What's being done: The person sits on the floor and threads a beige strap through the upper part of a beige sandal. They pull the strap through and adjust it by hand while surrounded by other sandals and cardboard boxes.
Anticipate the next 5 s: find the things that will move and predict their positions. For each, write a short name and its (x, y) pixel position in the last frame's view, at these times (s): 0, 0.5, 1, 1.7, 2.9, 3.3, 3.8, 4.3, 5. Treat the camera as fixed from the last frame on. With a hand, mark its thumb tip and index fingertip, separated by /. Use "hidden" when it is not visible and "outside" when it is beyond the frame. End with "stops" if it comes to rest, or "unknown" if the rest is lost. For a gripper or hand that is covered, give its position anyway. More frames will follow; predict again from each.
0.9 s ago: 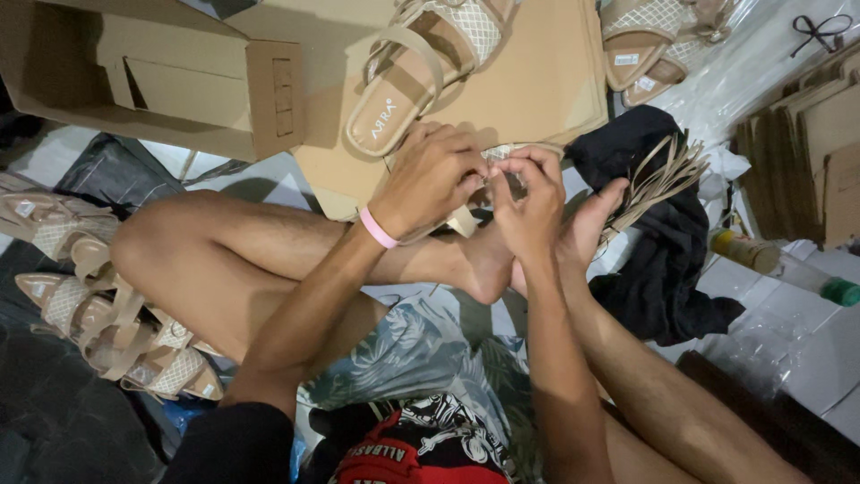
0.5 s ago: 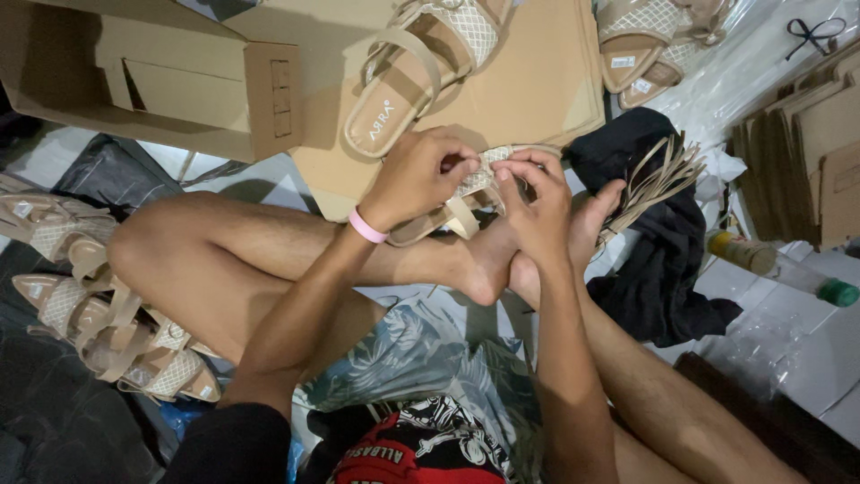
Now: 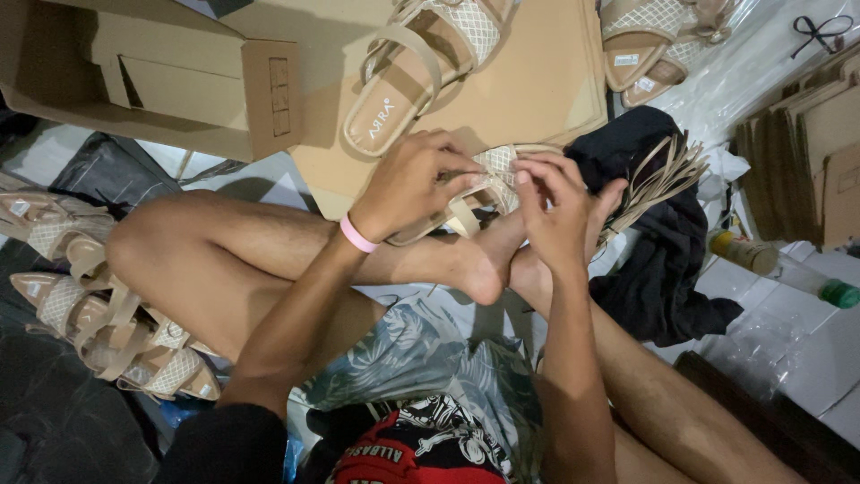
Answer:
beige sandal with woven upper and tied strap: (476, 191) (477, 189) (478, 189) (475, 189) (476, 188) (474, 186) (474, 185) (472, 184) (472, 101)
left hand: (478, 181)/(482, 166) (488, 156)/(470, 150) (467, 183)/(481, 170) (459, 181)/(469, 157) (477, 179)/(474, 151) (475, 179)/(471, 145) (477, 184)/(472, 144) (440, 224)/(439, 168) (383, 176)/(393, 106)
right hand: (520, 177)/(518, 165) (513, 185)/(523, 180) (518, 183)/(527, 177) (513, 183)/(525, 167) (524, 183)/(528, 173) (524, 182)/(528, 171) (533, 180)/(533, 169) (527, 193)/(533, 169) (672, 149)/(647, 121)

